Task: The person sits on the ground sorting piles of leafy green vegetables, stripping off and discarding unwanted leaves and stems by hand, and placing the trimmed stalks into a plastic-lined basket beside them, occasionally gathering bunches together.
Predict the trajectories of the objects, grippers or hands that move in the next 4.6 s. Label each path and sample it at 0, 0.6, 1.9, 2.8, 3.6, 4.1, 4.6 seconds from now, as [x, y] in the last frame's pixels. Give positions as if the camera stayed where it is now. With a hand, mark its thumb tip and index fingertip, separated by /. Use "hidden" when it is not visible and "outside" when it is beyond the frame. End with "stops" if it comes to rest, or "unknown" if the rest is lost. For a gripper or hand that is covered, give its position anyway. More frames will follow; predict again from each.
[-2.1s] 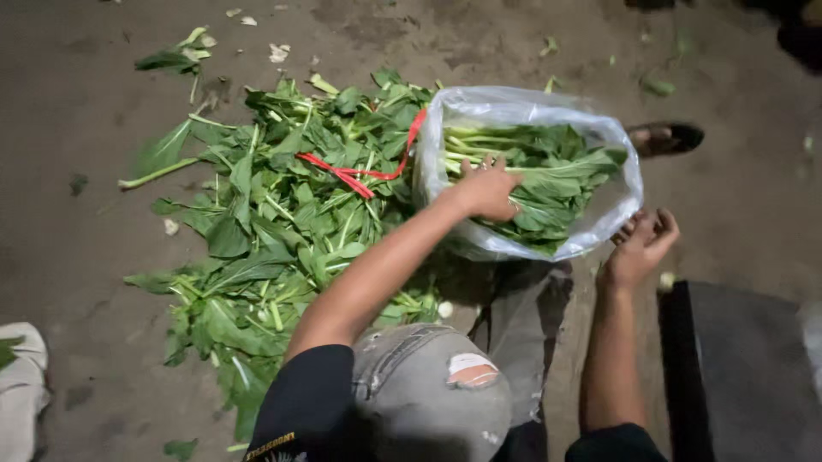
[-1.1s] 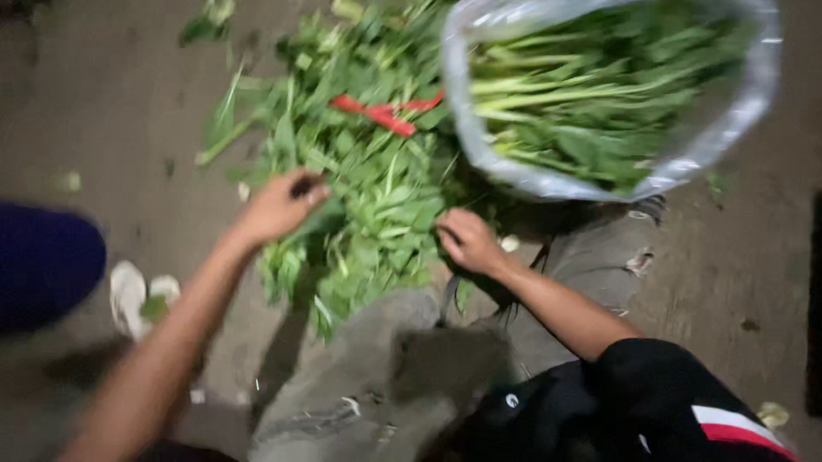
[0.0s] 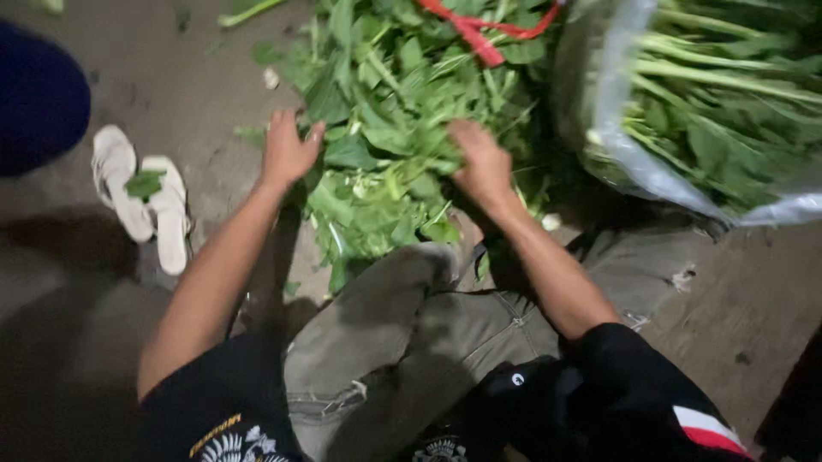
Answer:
bunch of leafy green stalks: hidden hidden [291, 25] [248, 51] [402, 114] [351, 95] [420, 149]
left hand: [321, 124]/[300, 106] [344, 112]/[332, 88] outside outside [438, 114]/[436, 102] [365, 77]/[363, 67] [424, 124]/[448, 81]
right hand: [458, 162]/[450, 131] [509, 104]/[541, 86] [483, 106]/[502, 89] [452, 152]/[456, 146] [486, 125]/[500, 96] [449, 161]/[442, 134] [470, 121]/[467, 105]

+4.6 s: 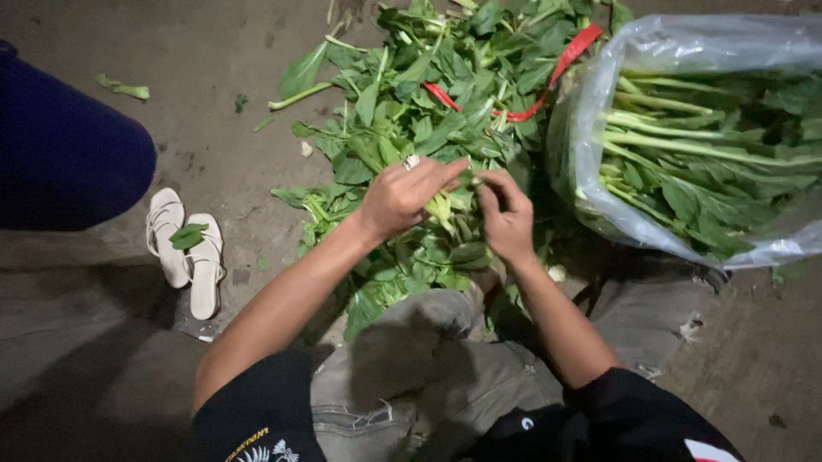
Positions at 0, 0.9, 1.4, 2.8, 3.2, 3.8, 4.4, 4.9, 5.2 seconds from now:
bunch of leafy green stalks: [439, 209] [381, 151] [434, 185] [369, 147] [374, 146] [412, 173] [319, 159] [329, 165] [335, 173]
left hand: [443, 189]/[463, 155] [392, 112]/[394, 115] [465, 196]/[458, 167] [388, 121]/[390, 121] [396, 128]/[396, 118] [449, 188]/[444, 160] [318, 108]/[309, 123] [333, 118]/[319, 130] [361, 175]/[364, 161]
right hand: [481, 186]/[478, 173] [443, 227]/[454, 198] [475, 206]/[468, 186] [507, 183]/[516, 158] [428, 221]/[422, 204] [431, 199]/[438, 184] [470, 219]/[485, 170] [392, 269]/[400, 252] [461, 202]/[469, 191]

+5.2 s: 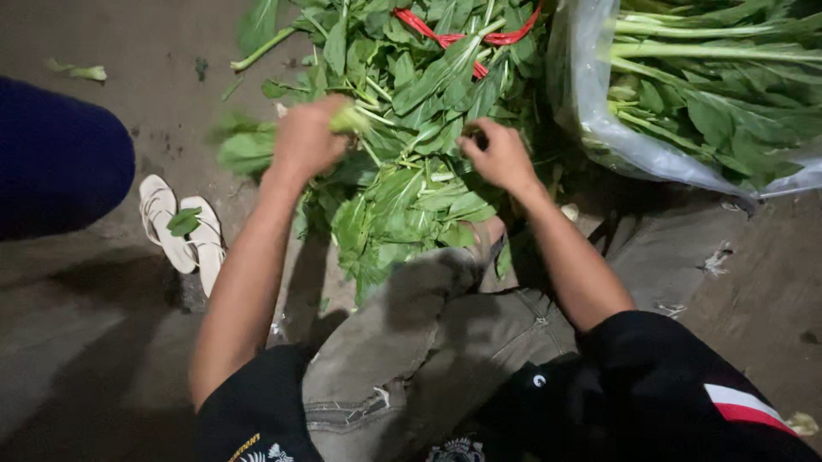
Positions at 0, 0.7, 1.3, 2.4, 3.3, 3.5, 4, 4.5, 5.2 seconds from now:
bunch of leafy green stalks: [315, 132] [276, 94] [309, 90] [349, 113] [390, 137] [326, 104] [297, 98] [396, 123] [414, 140]
left hand: [343, 131]/[344, 114] [293, 75]/[287, 62] [332, 75]/[326, 68] [377, 98]/[372, 91] [404, 106]/[400, 102] [332, 60]/[325, 69] [309, 59]/[301, 67] [438, 137]/[421, 88] [443, 151]/[436, 126]
right hand: [458, 144]/[467, 130] [463, 138]/[481, 84] [452, 139]/[430, 112] [495, 147]/[504, 124] [456, 128]/[463, 109] [501, 123]/[507, 105] [422, 199]/[439, 184] [461, 135]/[470, 100] [402, 213]/[447, 109]

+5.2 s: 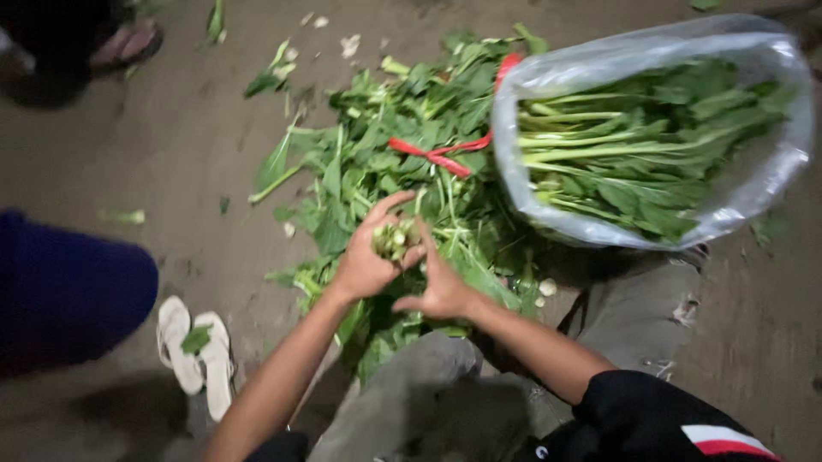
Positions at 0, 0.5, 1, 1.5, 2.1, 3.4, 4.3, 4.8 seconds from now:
bunch of leafy green stalks: [396, 244] [392, 232] [450, 247] [784, 184] [655, 100] [631, 110] stops
red plastic tie string: [434, 155] [434, 155] [434, 155] [434, 155] [434, 155] [434, 155] [443, 169] [490, 157]
left hand: [420, 250]/[412, 231] [418, 225]/[402, 206] [486, 268]/[481, 214] [562, 155]/[551, 118] [552, 33]/[537, 35] [416, 194]/[387, 165] [387, 214]/[376, 183] [388, 225]/[383, 217]
right hand: [394, 308]/[421, 218] [398, 279]/[437, 214] [466, 291]/[476, 234] [710, 212]/[721, 195] [618, 130]/[592, 80] [519, 247]/[514, 237] [518, 247]/[514, 238] [528, 239]/[531, 227]

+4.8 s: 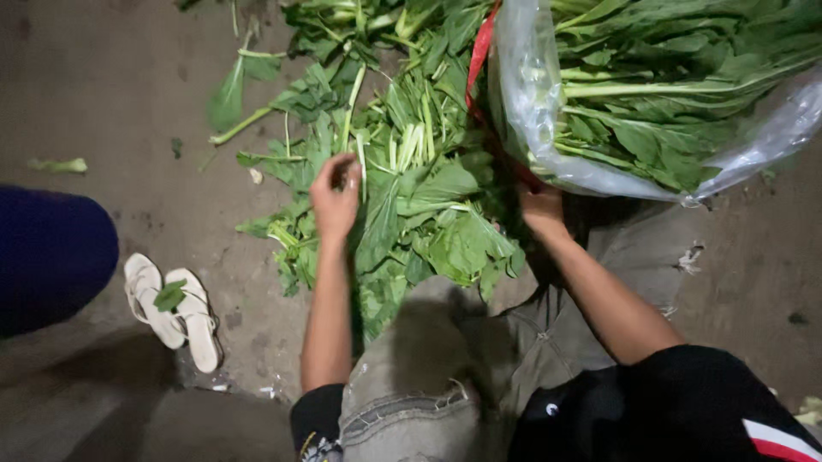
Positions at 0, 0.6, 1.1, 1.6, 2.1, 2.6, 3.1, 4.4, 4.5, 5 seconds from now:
small bunch of leafy green stalks: [366, 193] [406, 185] [352, 185] [342, 72] [398, 186] [340, 143] [257, 115] [452, 185] [482, 182] [502, 200]
red plastic tie string: [480, 83] [478, 58] stops
left hand: [366, 167]/[360, 157] [431, 168]/[418, 152] [369, 147]/[378, 130] [383, 12]/outside [452, 187]/[441, 162] [355, 114]/[344, 88] [265, 51]/[243, 38] [458, 199]/[448, 111] [424, 158]/[422, 109] [366, 172]/[350, 144]
right hand: [518, 178]/[521, 164] [504, 184]/[504, 168] [498, 194]/[493, 182] [466, 202]/[460, 186] [460, 256]/[454, 227] [468, 216]/[463, 191] [457, 183]/[453, 169] [469, 166]/[464, 145] [509, 160]/[501, 144] [481, 171]/[493, 136]

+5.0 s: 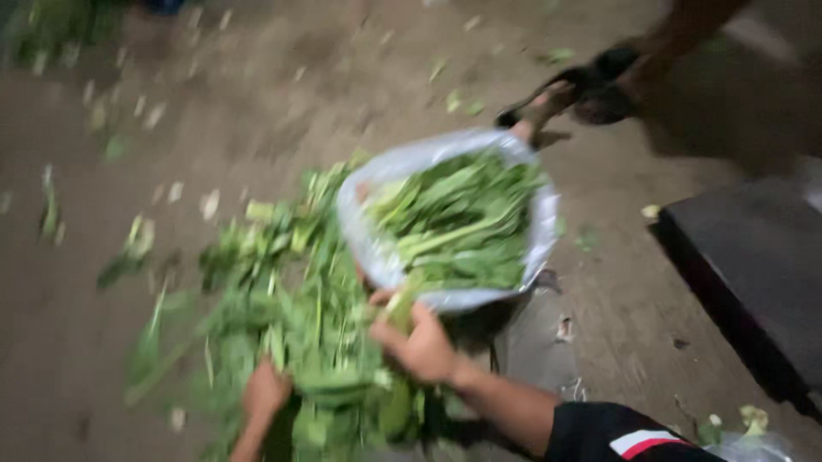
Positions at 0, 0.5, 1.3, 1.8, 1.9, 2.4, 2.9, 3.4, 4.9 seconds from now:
small bunch of leafy green stalks: [398, 346] [358, 351] [381, 360] [390, 346] [395, 346] [379, 338] [389, 344] [393, 357] [387, 357]
single leafy green stalk: [275, 359] [286, 331] [327, 366] [329, 364] [333, 369] [296, 368] hidden hidden hidden
left hand: [292, 369]/[270, 349] [299, 341]/[301, 317] [354, 371]/[351, 347] [349, 380]/[335, 373] [353, 382]/[328, 383] [309, 348]/[314, 337] [347, 359]/[345, 336] [300, 404]/[284, 367] [281, 353]/[283, 338]
right hand: [372, 330]/[373, 301] [350, 364]/[342, 342] [360, 359]/[356, 344] [366, 346]/[363, 331] [367, 345]/[360, 328] [393, 320]/[386, 309] [376, 319]/[371, 308] [355, 353]/[355, 320] [354, 349]/[343, 334]

